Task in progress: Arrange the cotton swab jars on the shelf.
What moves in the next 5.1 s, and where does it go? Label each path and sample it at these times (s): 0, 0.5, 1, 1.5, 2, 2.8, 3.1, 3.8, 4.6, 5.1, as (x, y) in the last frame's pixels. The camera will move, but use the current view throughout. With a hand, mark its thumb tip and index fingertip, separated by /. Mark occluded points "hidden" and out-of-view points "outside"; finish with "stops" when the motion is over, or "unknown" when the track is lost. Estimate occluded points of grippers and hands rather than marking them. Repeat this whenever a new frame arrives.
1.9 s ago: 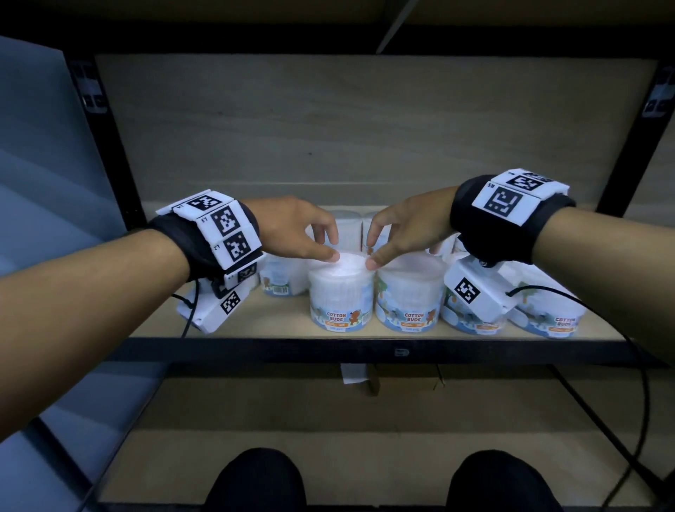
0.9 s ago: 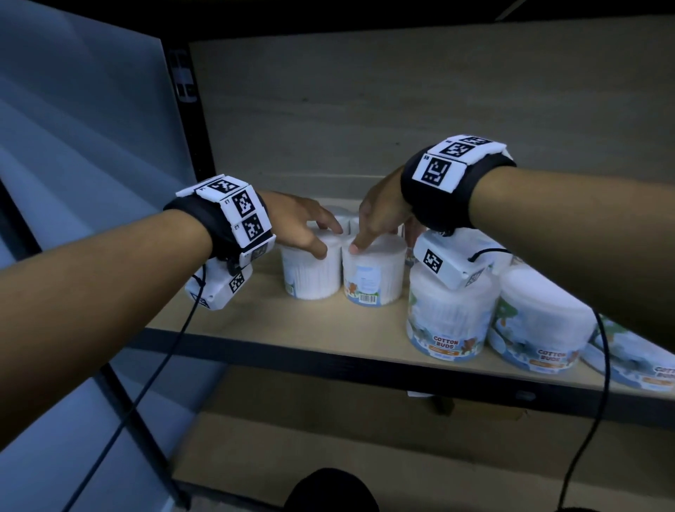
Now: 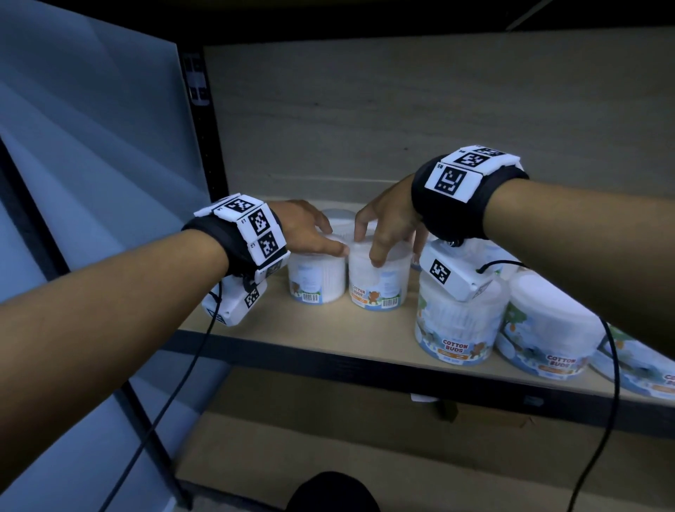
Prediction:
cotton buds jar: (317, 276) (318, 273) (318, 274) (323, 278) (322, 279) (307, 296) (303, 303) (382, 330) stops
cotton buds jar: (379, 276) (380, 275) (380, 277) (385, 280) (386, 282) (378, 298) (378, 304) (444, 320) stops
left hand: (349, 248)/(329, 229) (326, 249)/(345, 231) (331, 254)/(348, 235) (354, 242)/(325, 237) (348, 250)/(325, 239) (333, 268)/(307, 265) (331, 276)/(303, 272) (354, 258)/(341, 234) (569, 213)/(577, 214) (577, 241)/(580, 219)
right hand: (376, 263)/(363, 240) (353, 257)/(369, 236) (363, 263)/(369, 241) (388, 272)/(368, 250) (387, 272)/(367, 251) (380, 291)/(358, 265) (379, 297)/(356, 271) (379, 276)/(370, 255) (632, 248)/(607, 233) (633, 249)/(623, 217)

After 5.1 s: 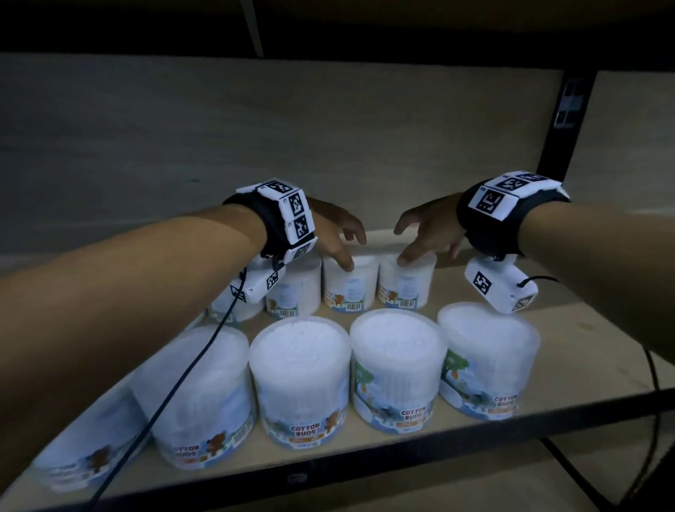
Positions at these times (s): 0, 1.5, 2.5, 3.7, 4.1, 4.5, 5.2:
cotton buds jar: (350, 283) (348, 280) (350, 285) (359, 295) (364, 299) (368, 300) (357, 305)
cotton buds jar: (406, 281) (403, 279) (406, 281) (427, 292) (435, 296) (440, 297) hidden
left hand: (356, 264)/(363, 240) (361, 259)/(368, 240) (377, 258)/(371, 240) (391, 287)/(381, 274) (397, 294)/(394, 275) (400, 291)/(401, 271) (264, 268)/(275, 256)
right hand: (397, 266)/(395, 234) (392, 264)/(391, 249) (401, 270)/(387, 250) (424, 296)/(403, 274) (431, 297)/(412, 279) (435, 294)/(415, 280) (321, 271)/(321, 259)

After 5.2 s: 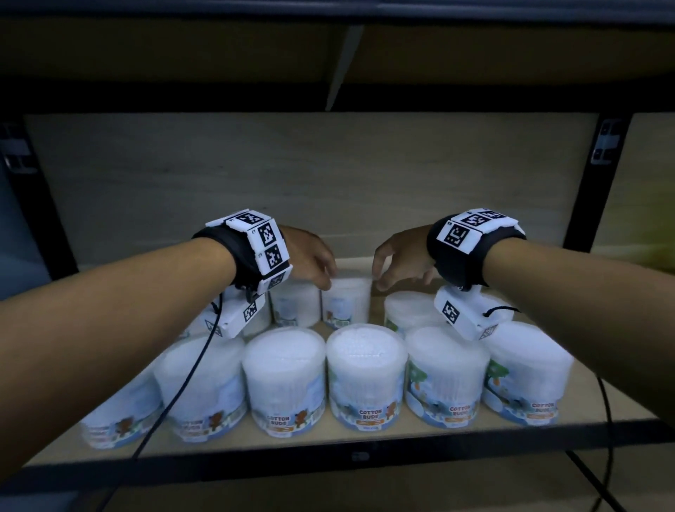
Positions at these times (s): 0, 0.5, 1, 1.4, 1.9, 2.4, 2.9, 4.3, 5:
cotton buds jar: (295, 304) (298, 303) (297, 302) (297, 304) (298, 305) (298, 305) (297, 306) (289, 312) (290, 317)
cotton buds jar: (347, 301) (346, 301) (348, 301) (348, 302) (349, 302) (349, 302) (348, 303) (347, 310) (354, 313)
left hand: (331, 284)/(336, 274) (299, 296)/(314, 266) (298, 291)/(320, 272) (306, 287)/(319, 270) (310, 289)/(304, 265) (295, 295)/(315, 271) (304, 295)/(308, 273) (303, 309)/(306, 295) (299, 321)/(315, 304)
right hand: (377, 288)/(376, 278) (325, 282)/(338, 263) (329, 286)/(333, 268) (330, 289)/(331, 269) (349, 296)/(324, 278) (327, 286)/(337, 273) (332, 291)/(328, 272) (341, 307)/(325, 288) (346, 316)/(330, 297)

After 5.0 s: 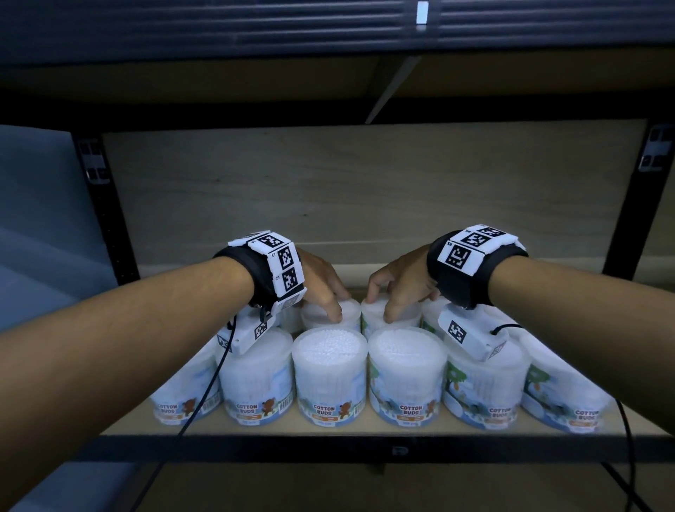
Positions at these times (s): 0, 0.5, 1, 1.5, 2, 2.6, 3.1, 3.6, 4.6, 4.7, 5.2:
cotton buds jar: hidden hidden (233, 311) (230, 307) (232, 307) (234, 309) (231, 309) (230, 309) (227, 312) (226, 312) (218, 315)
cotton buds jar: (292, 313) (292, 313) (292, 313) (284, 306) (286, 307) (285, 305) (284, 306) (285, 306) (281, 308) stops
left hand: (342, 320)/(354, 306) (336, 313)/(343, 298) (276, 295)/(286, 286) (243, 289)/(256, 272) (242, 292)/(258, 274) (247, 292)/(241, 277) (239, 291)/(251, 270) (238, 291)/(254, 272) (244, 288)/(245, 274) (243, 289)/(245, 274) (233, 309)/(240, 289)
right hand: (386, 316)/(369, 299) (383, 310)/(372, 299) (313, 300)/(312, 291) (267, 289)/(289, 266) (262, 300)/(282, 280) (278, 303)/(268, 284) (260, 297)/(275, 282) (261, 300)/(279, 287) (270, 303)/(264, 287) (269, 304)/(263, 287) (262, 315)/(262, 295)

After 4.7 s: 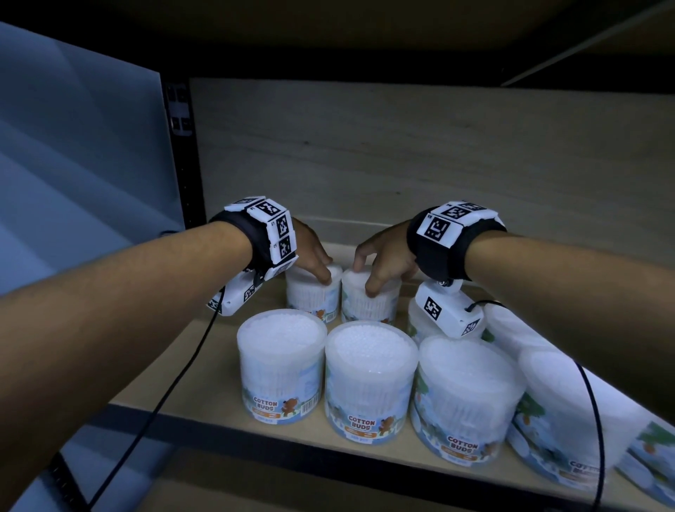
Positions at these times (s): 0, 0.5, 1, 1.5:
left hand: (334, 271)/(332, 253) (327, 293)/(329, 270) (324, 296)/(329, 272) (322, 301)/(327, 280)
right hand: (366, 292)/(355, 272) (365, 306)/(358, 281) (366, 313)/(360, 288) (369, 315)/(360, 293)

